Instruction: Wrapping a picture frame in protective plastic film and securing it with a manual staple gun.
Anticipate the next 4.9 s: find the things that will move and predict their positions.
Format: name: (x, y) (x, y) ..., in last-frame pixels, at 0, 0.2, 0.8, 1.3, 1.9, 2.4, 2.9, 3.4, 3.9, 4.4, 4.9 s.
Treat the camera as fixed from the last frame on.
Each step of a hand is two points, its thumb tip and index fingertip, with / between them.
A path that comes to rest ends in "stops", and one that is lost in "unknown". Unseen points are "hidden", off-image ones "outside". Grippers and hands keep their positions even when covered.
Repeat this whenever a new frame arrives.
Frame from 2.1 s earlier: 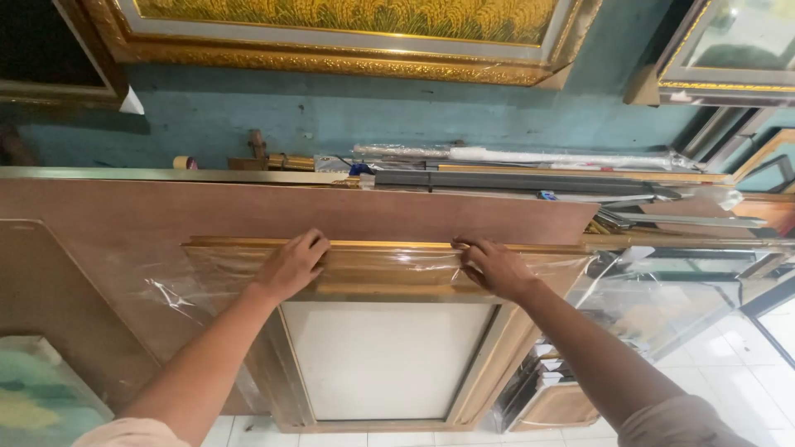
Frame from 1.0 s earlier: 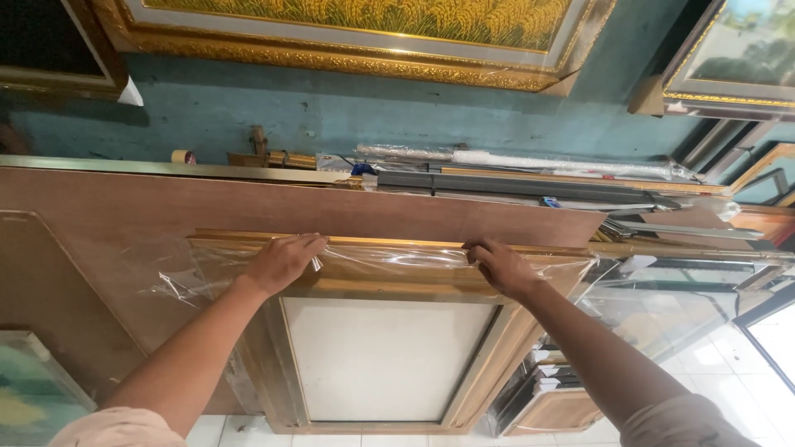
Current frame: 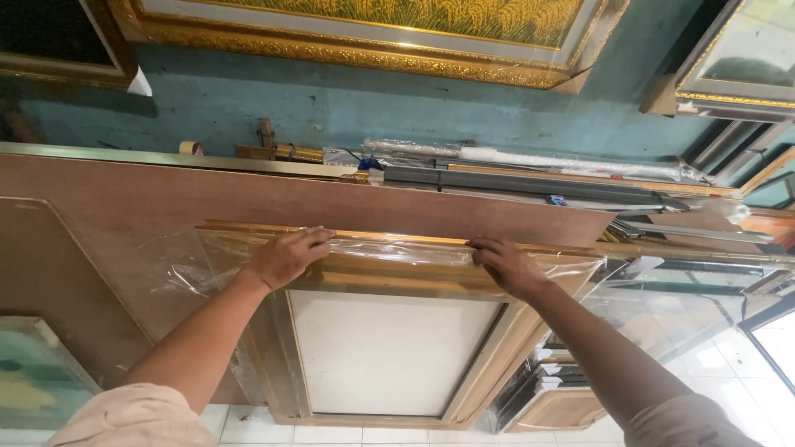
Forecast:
gold-framed painting: (390, 335) (390, 337) (390, 339) (392, 337) (392, 338) (391, 338) (390, 335) (390, 333) (404, 294) (434, 279) (426, 289)
clear plastic film sheet: (397, 263) (396, 266) (390, 266) (399, 268) (406, 268) (395, 271) (402, 271) (403, 275) (434, 250) (450, 276) (444, 271)
left hand: (320, 251)/(322, 253) (324, 260)/(326, 256) (343, 260)/(346, 244) (380, 257)/(401, 244) (391, 264)/(399, 236) (361, 272)/(344, 246) (424, 269)/(417, 241) (424, 269)/(421, 236) (433, 242)/(411, 225) (396, 254)/(376, 241) unknown
right hand: (479, 259)/(478, 262) (464, 282)/(476, 267) (448, 267)/(439, 244) (456, 265)/(432, 254) (438, 268)/(454, 263) (430, 272)/(445, 254) (430, 271)/(443, 250) (430, 266)/(446, 252) (618, 204)/(621, 198) (592, 235)/(606, 223) (599, 218)/(611, 217)

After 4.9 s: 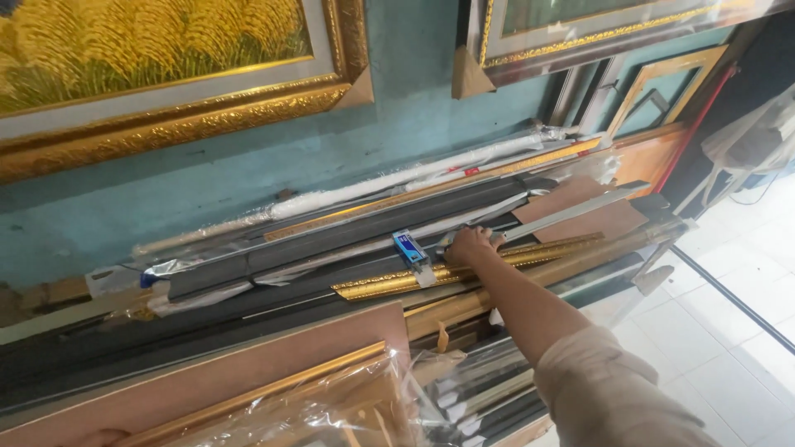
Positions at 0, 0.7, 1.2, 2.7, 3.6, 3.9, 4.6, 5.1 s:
clear plastic film sheet: (234, 446) outside outside outside outside outside outside outside
metal staple gun: (457, 242) (202, 402) outside outside outside outside (165, 389) (135, 416)
right hand: (447, 252)/(465, 240) (210, 438)/(254, 386) outside outside outside outside/(163, 421) (109, 410)/(199, 358) outside/(174, 399)

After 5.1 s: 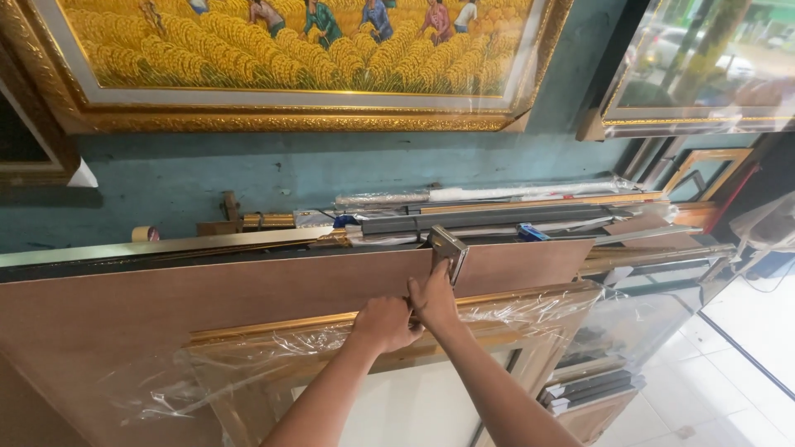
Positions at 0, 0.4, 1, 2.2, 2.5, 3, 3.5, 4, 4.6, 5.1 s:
gold-framed painting: (404, 385) (407, 388) (403, 397) outside outside outside outside outside outside outside
clear plastic film sheet: (404, 348) (406, 350) (404, 355) (406, 403) (406, 431) outside outside outside outside outside
left hand: (422, 327)/(403, 324) (420, 326)/(403, 325) (424, 330)/(410, 318) (585, 366)/(572, 337) (591, 392)/(575, 359) (560, 355)/(513, 332) (149, 310)/(146, 319) outside outside outside/(246, 433)
right hand: (411, 281)/(444, 262) (412, 287)/(441, 266) (420, 310)/(417, 294) (607, 380)/(605, 355) (588, 397)/(585, 375) (469, 398)/(475, 361) outside/(356, 432) outside/(308, 446) outside/(403, 444) (475, 407)/(489, 378)

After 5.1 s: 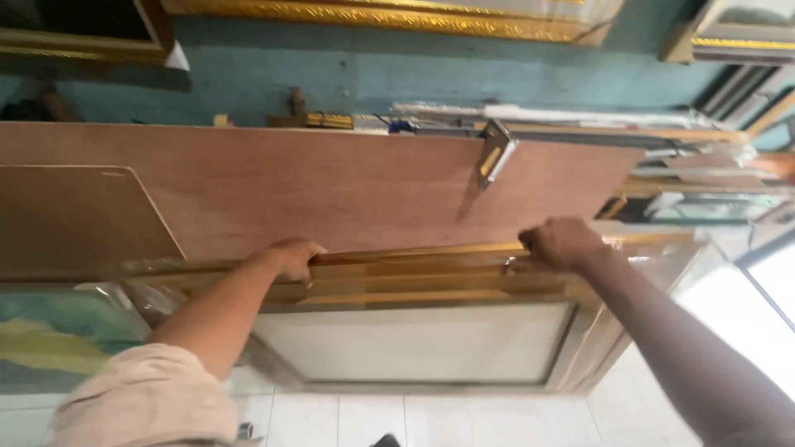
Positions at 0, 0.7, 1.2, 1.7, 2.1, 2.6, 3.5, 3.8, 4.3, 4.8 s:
gold-framed painting: (416, 325) (567, 296) (535, 299) (444, 306) (416, 315) (425, 336) (395, 417) stops
clear plastic film sheet: (416, 304) (600, 280) (578, 265) (419, 306) (376, 316) (283, 326) (341, 320) (343, 324) (382, 298) (376, 279)
left hand: (314, 290)/(327, 264) (475, 285)/(465, 255) (463, 280)/(444, 255) (319, 265)/(297, 227) (253, 280)/(231, 256) (217, 264)/(230, 245) (291, 242)/(281, 233) (264, 289)/(250, 265) (259, 240)/(254, 236) (296, 230)/(312, 235)
right hand: (516, 266)/(532, 250) (520, 265)/(523, 239) (455, 247)/(464, 242) (394, 250)/(389, 199) (363, 270)/(376, 272) (346, 291)/(339, 287) (360, 382)/(354, 367) (389, 301)/(390, 289) (515, 250)/(512, 246) (440, 319)/(463, 266)

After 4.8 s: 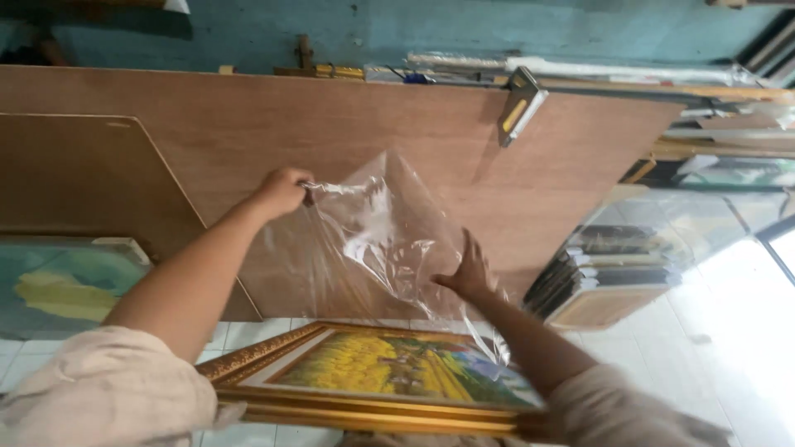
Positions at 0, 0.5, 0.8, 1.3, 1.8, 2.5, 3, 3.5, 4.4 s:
gold-framed painting: (397, 370) (397, 370) (397, 370) (397, 370) (397, 370) (397, 370) (528, 335) (629, 269) (650, 226)
clear plastic film sheet: (379, 242) (397, 279) (388, 285) (387, 310) (405, 317) (432, 314) (441, 277) (514, 280) (573, 260)
left hand: (298, 190)/(314, 196) (260, 228)/(265, 234) (230, 239)/(232, 245) (221, 257)/(219, 262) (258, 245)/(257, 252) (284, 287)/(290, 280) (296, 230)/(294, 246) (483, 235)/(479, 230) (551, 240)/(543, 193)
right hand: (443, 284)/(468, 232) (549, 274)/(549, 276) (554, 270)/(555, 272) (569, 320)/(576, 322) (590, 320)/(596, 299) (623, 352)/(608, 346) (582, 269)/(579, 275) (589, 252)/(587, 257) (629, 218)/(638, 220)

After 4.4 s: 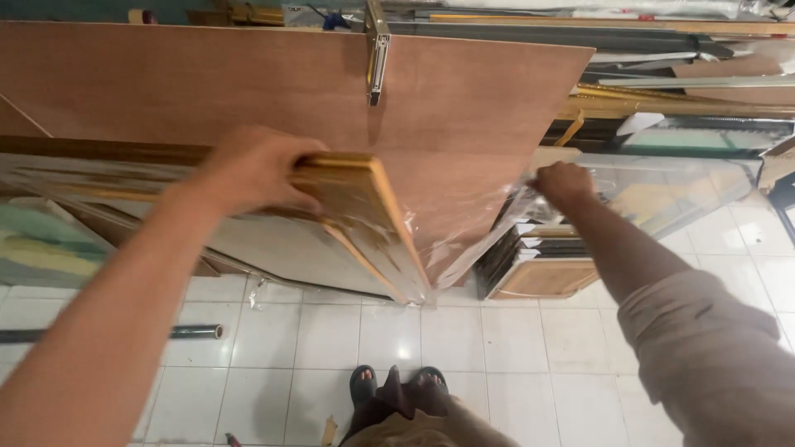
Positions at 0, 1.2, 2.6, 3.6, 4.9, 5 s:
gold-framed painting: (248, 223) (239, 229) (217, 294) stops
clear plastic film sheet: (466, 230) (432, 182) (318, 212) (300, 209) (259, 269) (259, 275)
left hand: (323, 220)/(328, 162) (347, 218)/(355, 159) (328, 188)/(331, 157) (223, 193)/(223, 192) (69, 236)/(88, 247) (84, 219)/(104, 228)
right hand: (526, 184)/(542, 186) (434, 113)/(435, 106) (337, 122)/(340, 132) (427, 134)/(424, 130) (477, 267)/(471, 276) (478, 248)/(470, 257)

